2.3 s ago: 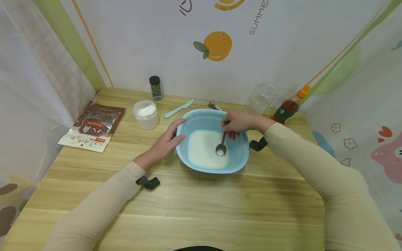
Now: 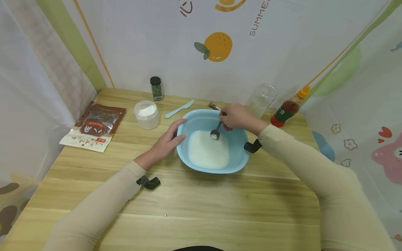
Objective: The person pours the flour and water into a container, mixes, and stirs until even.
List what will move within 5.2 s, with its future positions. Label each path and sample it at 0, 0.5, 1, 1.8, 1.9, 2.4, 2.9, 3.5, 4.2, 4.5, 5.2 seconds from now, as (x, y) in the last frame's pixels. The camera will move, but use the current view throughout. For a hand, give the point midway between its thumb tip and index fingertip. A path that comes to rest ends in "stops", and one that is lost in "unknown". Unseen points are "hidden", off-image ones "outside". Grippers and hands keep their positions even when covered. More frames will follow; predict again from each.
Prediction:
dark metal spoon: (218, 128) (208, 139) (203, 136) (204, 142) (207, 148) (216, 134) (219, 151) (211, 128) (227, 141) (222, 129) (208, 150)
right hand: (220, 121) (212, 130) (209, 128) (208, 133) (210, 137) (217, 126) (218, 140) (213, 122) (225, 132) (221, 121) (210, 138)

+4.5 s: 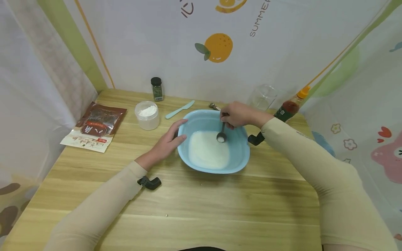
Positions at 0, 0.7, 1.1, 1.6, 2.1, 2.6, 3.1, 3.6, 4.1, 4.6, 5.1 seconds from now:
dark metal spoon: (223, 130) (208, 150) (226, 134) (202, 131) (221, 148) (214, 129) (220, 135) (208, 138) (216, 126) (202, 145) (229, 134)
right hand: (222, 122) (211, 138) (225, 126) (206, 126) (220, 137) (217, 122) (220, 125) (211, 129) (219, 120) (206, 137) (228, 126)

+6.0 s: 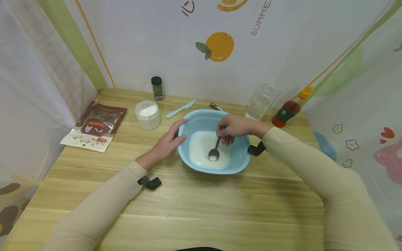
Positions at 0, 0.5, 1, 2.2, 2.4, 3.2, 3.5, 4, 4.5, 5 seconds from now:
dark metal spoon: (217, 146) (206, 133) (224, 130) (205, 141) (218, 140) (222, 142) (218, 126) (201, 145) (227, 150) (199, 138)
right hand: (218, 136) (210, 127) (224, 123) (209, 132) (218, 131) (222, 132) (221, 120) (205, 138) (225, 142) (203, 133)

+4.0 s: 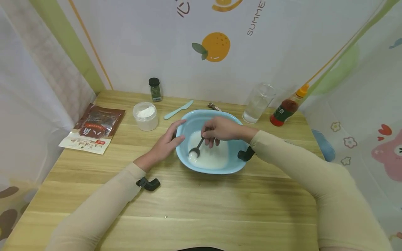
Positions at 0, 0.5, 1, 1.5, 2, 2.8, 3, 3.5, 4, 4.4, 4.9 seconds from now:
dark metal spoon: (199, 145) (225, 150) (197, 139) (223, 130) (207, 142) (216, 136) (218, 133) (209, 137) (227, 133) (214, 151) (208, 129)
right hand: (203, 138) (223, 142) (201, 133) (224, 126) (210, 136) (218, 131) (220, 129) (212, 132) (226, 128) (214, 144) (210, 127)

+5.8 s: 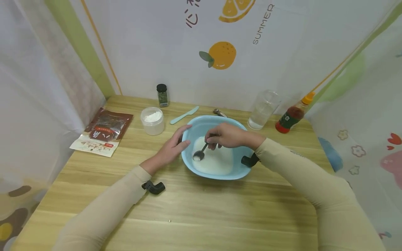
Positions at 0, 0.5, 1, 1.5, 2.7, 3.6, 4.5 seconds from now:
dark metal spoon: (203, 149) (225, 135) (212, 157) (209, 136) (223, 147) (222, 140) (216, 133)
right hand: (207, 143) (227, 132) (213, 151) (211, 135) (224, 139) (224, 135) (218, 127)

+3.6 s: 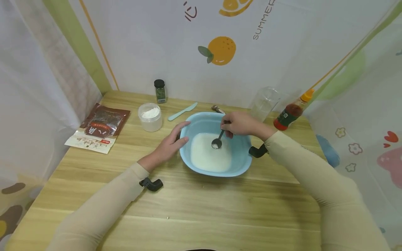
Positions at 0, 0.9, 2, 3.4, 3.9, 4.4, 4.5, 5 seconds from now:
dark metal spoon: (220, 137) (214, 129) (213, 128) (209, 129) (211, 129) (202, 131) (200, 134) (214, 156)
right hand: (222, 132) (217, 124) (214, 124) (212, 124) (212, 124) (203, 128) (202, 132) (214, 150)

